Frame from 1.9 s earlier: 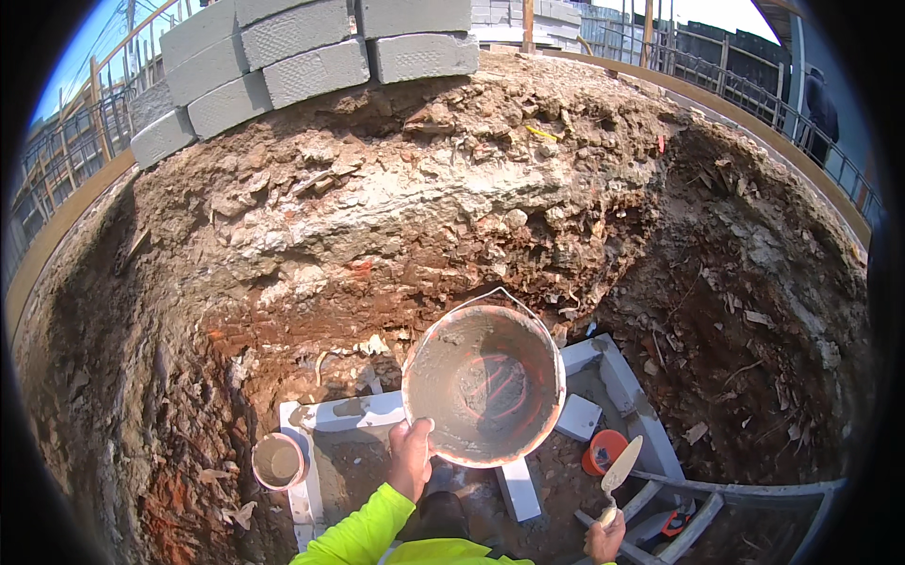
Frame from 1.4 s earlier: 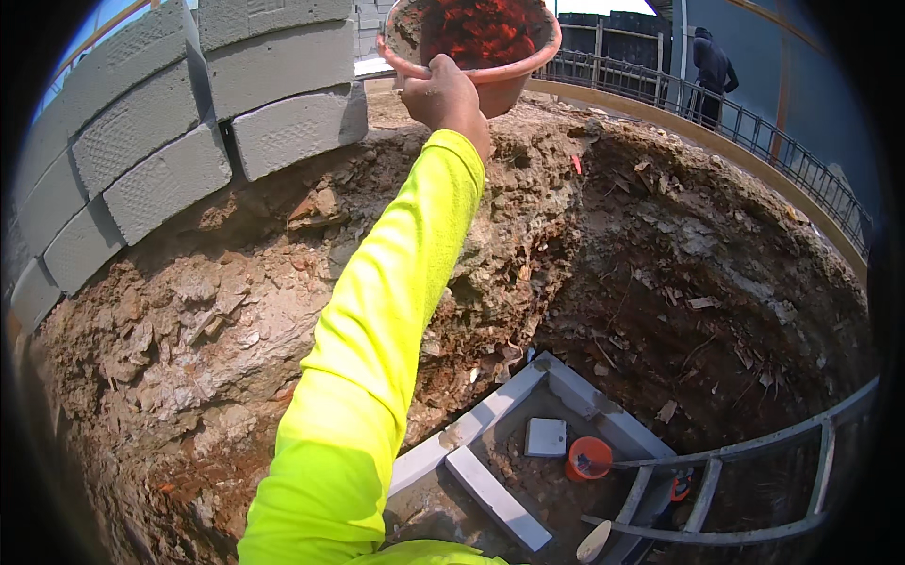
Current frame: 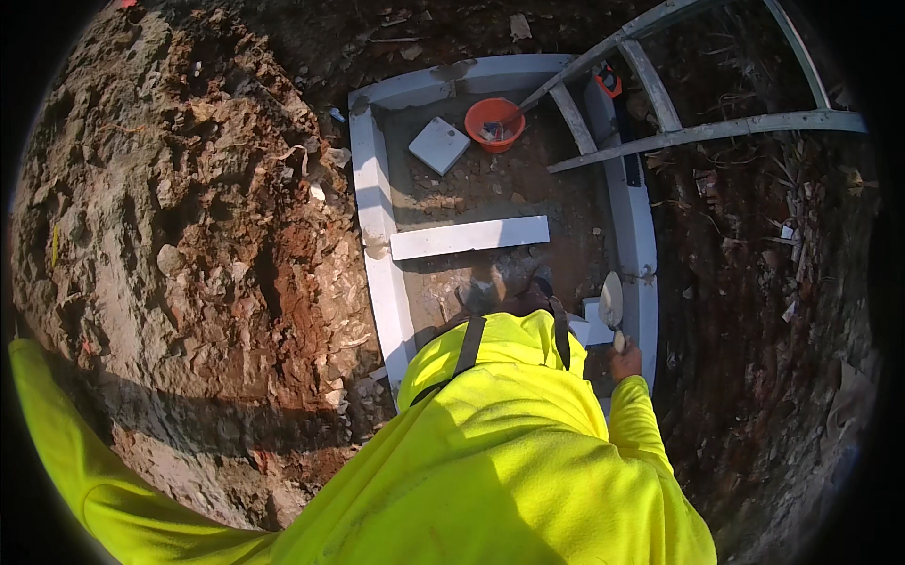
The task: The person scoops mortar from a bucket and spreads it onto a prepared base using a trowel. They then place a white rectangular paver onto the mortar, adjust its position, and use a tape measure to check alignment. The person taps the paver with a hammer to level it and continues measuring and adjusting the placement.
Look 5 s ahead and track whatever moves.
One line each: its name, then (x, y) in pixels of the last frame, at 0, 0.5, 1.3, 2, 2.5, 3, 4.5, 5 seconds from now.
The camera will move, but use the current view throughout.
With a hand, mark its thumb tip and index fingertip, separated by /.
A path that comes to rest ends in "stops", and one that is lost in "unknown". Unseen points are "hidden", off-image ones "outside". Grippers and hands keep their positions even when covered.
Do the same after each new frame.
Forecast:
steel trowel with wooden handle: (612, 307) (619, 295) (652, 332) hidden hidden hidden hidden hidden
right hand: (611, 351)/(620, 339) (620, 340)/(630, 328) (644, 370)/(653, 362) unknown

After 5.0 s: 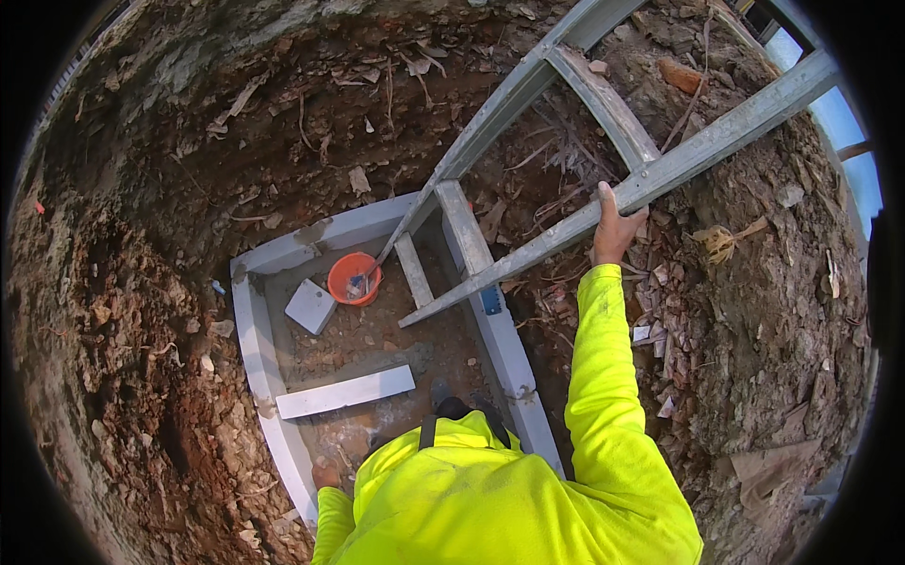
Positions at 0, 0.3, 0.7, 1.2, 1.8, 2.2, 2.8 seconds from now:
left hand: (332, 458)/(325, 455) (304, 454)/(297, 447) (289, 497)/(286, 492) (260, 475)/(260, 469) (300, 508)/(298, 502) (326, 533)/(322, 526) (330, 527)/(326, 520)
right hand: (603, 184)/(643, 191) (593, 209)/(644, 212) (484, 472)/(496, 457) (483, 505)/(495, 495) (504, 516)/(512, 504) (518, 485)/(523, 473) (526, 478)/(531, 467)

